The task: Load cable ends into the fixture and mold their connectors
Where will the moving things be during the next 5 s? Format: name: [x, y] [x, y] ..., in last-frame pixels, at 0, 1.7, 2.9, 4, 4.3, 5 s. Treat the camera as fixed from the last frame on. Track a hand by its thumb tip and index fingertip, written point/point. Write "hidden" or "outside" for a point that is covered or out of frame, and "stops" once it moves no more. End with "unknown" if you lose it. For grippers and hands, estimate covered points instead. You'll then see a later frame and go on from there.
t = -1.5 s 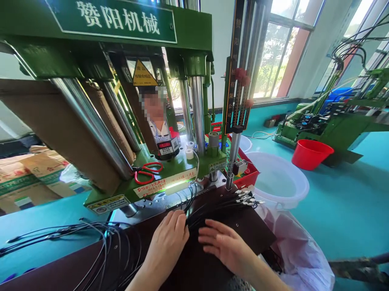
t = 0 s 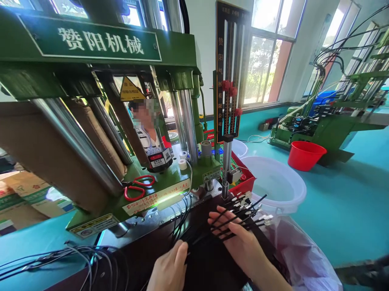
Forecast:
bunch of black cables with metal plugs: [198, 240] hidden [209, 232] [221, 245] [222, 246] [214, 240]
long metal fixture bar: hidden hidden [191, 202] [218, 210] stops
right hand: [230, 222]/[221, 208] [248, 211]/[252, 226] [209, 200]/[202, 200] [235, 226]/[228, 219] [231, 232]/[224, 223] [232, 228]/[226, 222]

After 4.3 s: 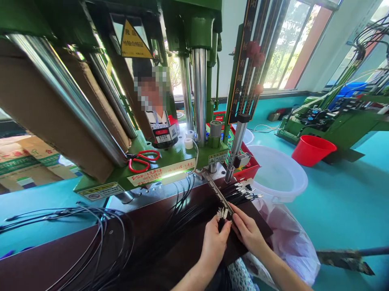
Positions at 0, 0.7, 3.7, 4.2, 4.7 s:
bunch of black cables with metal plugs: [222, 224] [215, 218] [212, 224] [211, 228] [211, 227]
long metal fixture bar: [219, 194] [220, 194] [217, 202] [214, 205] [216, 205]
left hand: [232, 219]/[229, 222] [228, 211]/[221, 219] [204, 200]/[203, 209] [208, 203]/[205, 214] [200, 201]/[199, 209]

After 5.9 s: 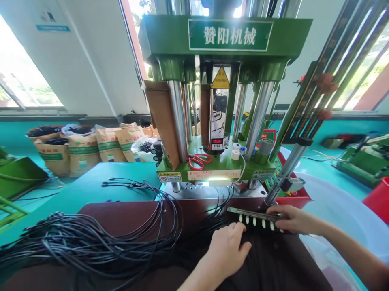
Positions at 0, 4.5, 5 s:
bunch of black cables with metal plugs: [252, 236] [235, 214] [235, 214]
long metal fixture bar: [254, 214] hidden [227, 206]
bunch of black cables with molded connectors: [220, 206] [225, 192] [125, 201]
left hand: [248, 245]/[248, 233] [230, 184]/[231, 187] [127, 190]/[134, 195]

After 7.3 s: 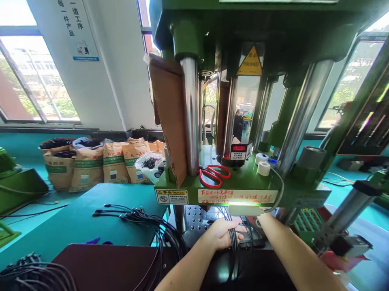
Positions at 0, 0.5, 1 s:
left hand: [239, 222]/[242, 221] [220, 209]/[220, 210] [213, 212]/[215, 209]

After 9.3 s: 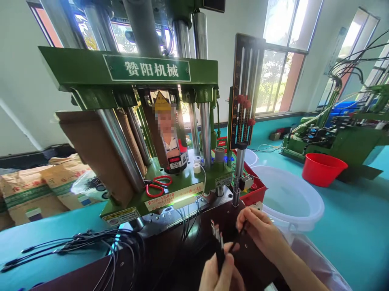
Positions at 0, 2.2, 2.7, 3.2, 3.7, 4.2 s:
long metal fixture bar: [179, 221] [179, 221] [179, 221] [179, 221] [185, 216] [211, 216]
bunch of black cables with metal plugs: [220, 252] [160, 257] [230, 242] [231, 240] [209, 236] [217, 241]
left hand: [230, 248]/[237, 244] [187, 251]/[185, 256] [235, 237]/[241, 241] [236, 231]/[244, 239] [214, 222]/[220, 233] [221, 226]/[221, 238]
right hand: [245, 211]/[243, 224] [244, 225]/[252, 236] [235, 213]/[233, 211] [230, 214]/[216, 213] [210, 210]/[201, 207] [229, 221]/[226, 221]

